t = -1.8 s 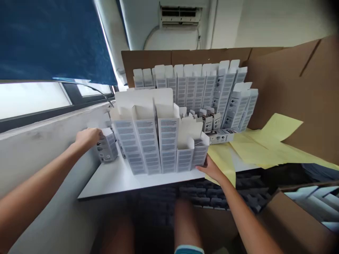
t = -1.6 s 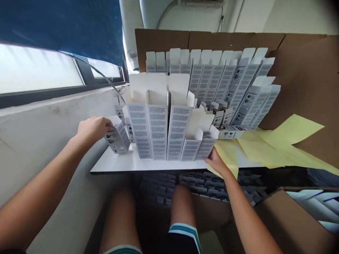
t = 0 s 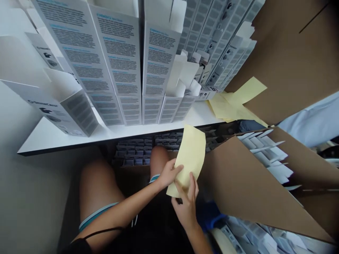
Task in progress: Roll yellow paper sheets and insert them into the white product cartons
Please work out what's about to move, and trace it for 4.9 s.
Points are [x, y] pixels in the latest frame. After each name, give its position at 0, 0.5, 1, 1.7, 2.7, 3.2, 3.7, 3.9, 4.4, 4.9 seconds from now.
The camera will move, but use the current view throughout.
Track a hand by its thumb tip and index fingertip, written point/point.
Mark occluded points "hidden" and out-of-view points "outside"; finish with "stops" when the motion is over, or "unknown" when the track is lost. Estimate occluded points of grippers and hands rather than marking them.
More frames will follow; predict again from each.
yellow paper sheet: [189, 159] [164, 190] [155, 179] [154, 181] [220, 126] [207, 113] [203, 115] stops
left hand: [186, 164]/[185, 161] [154, 189]/[150, 175] [132, 197]/[133, 194] [128, 209]/[131, 210] [123, 199]/[126, 206] unknown
right hand: [177, 192]/[175, 181] [167, 191]/[166, 178] [142, 198]/[140, 185] [137, 210]/[126, 207] [224, 125]/[235, 119] [211, 111]/[219, 110] [192, 145]/[190, 140] [146, 187]/[143, 178] [143, 182]/[146, 188] [149, 180]/[151, 184]

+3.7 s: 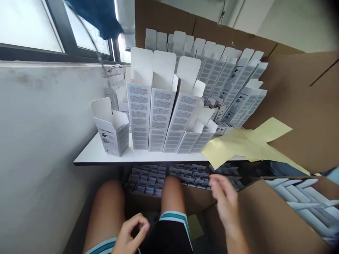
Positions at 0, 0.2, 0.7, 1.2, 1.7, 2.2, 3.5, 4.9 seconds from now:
white SilverCrest carton: [113, 134] [113, 134] [113, 134] [112, 132] [122, 183] [124, 180] [122, 180] [146, 197]
left hand: [149, 223]/[146, 235] [155, 219]/[153, 229] [150, 216]/[151, 208] [118, 149]/[96, 133] [134, 222]/[123, 189] [132, 219]/[125, 190] [129, 217]/[122, 189] [136, 214]/[128, 183]
right hand: [211, 181]/[208, 175] [162, 221]/[158, 208] [160, 213]/[160, 222] [165, 212]/[165, 219] [144, 220]/[143, 227] [147, 210]/[140, 214] [136, 232]/[134, 234] [139, 248]/[147, 185]

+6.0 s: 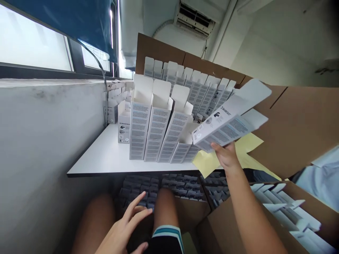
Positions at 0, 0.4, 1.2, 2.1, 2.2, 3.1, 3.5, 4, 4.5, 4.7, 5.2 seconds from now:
white SilverCrest carton: [225, 127] [205, 121] [202, 122] [195, 125] [195, 125] [195, 129] stops
yellow paper sheet: [209, 162] [209, 162] [209, 162] [209, 162] [209, 162] [209, 162] [208, 160] [209, 159] [200, 195] [197, 205] outside
left hand: [140, 239]/[151, 212] [136, 245]/[152, 220] [138, 248]/[153, 224] [141, 253]/[157, 229] [141, 253]/[156, 229] [133, 214]/[138, 206] [141, 213]/[143, 209] [151, 218]/[153, 213] [173, 212]/[173, 206] [187, 210]/[186, 209] [162, 251]/[163, 248]
right hand: [210, 142]/[216, 129] [195, 137]/[199, 125] [195, 134]/[195, 122] [189, 138]/[188, 125] [188, 138]/[189, 125] [202, 138]/[215, 123] [209, 176]/[204, 166] [209, 176]/[204, 166] [206, 223]/[202, 219] [201, 246]/[197, 238] [191, 235]/[189, 212]

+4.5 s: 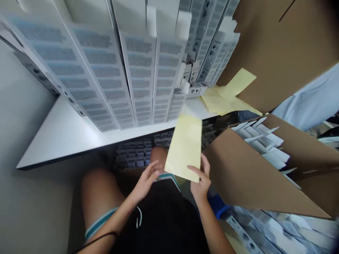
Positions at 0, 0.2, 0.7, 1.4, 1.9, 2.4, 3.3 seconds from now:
yellow paper sheet: [185, 148] [182, 157] [165, 202] [142, 217] [146, 220] [149, 217] [204, 128]
left hand: [159, 169]/[161, 163] [173, 164]/[173, 161] [153, 200]/[155, 196] [133, 200]/[131, 194] [131, 201]/[134, 204] [135, 200]/[135, 200] [114, 189]/[119, 195]
right hand: [191, 168]/[187, 167] [187, 185]/[184, 181] [176, 183]/[172, 167] [138, 196]/[148, 204] [139, 198]/[149, 204] [142, 198]/[152, 204] [218, 126]/[218, 126]

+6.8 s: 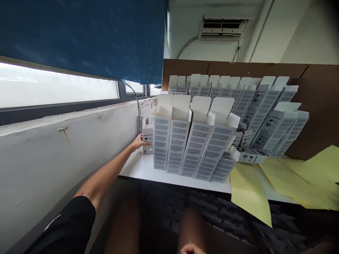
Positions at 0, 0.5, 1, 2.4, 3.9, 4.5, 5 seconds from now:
white SilverCrest carton: [148, 140] [129, 181] [137, 207] [129, 198] [141, 216] [177, 217] [274, 151]
left hand: [148, 136]/[149, 134] [122, 183]/[129, 178] [131, 249]/[130, 202] [144, 251]/[130, 203] outside/[134, 217] unknown

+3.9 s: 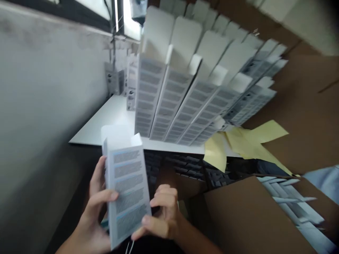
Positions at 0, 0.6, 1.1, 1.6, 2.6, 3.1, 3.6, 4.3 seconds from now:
white SilverCrest carton: [127, 192] [163, 180] [271, 119] [257, 107] [235, 109] [233, 108] [236, 107] [236, 107]
right hand: [129, 230]/[145, 221] [156, 204]/[182, 174] [244, 131]/[281, 128] [231, 115]/[263, 111] [214, 127]/[219, 114] [213, 125]/[218, 115] [217, 124]/[221, 113] [215, 125]/[222, 112]

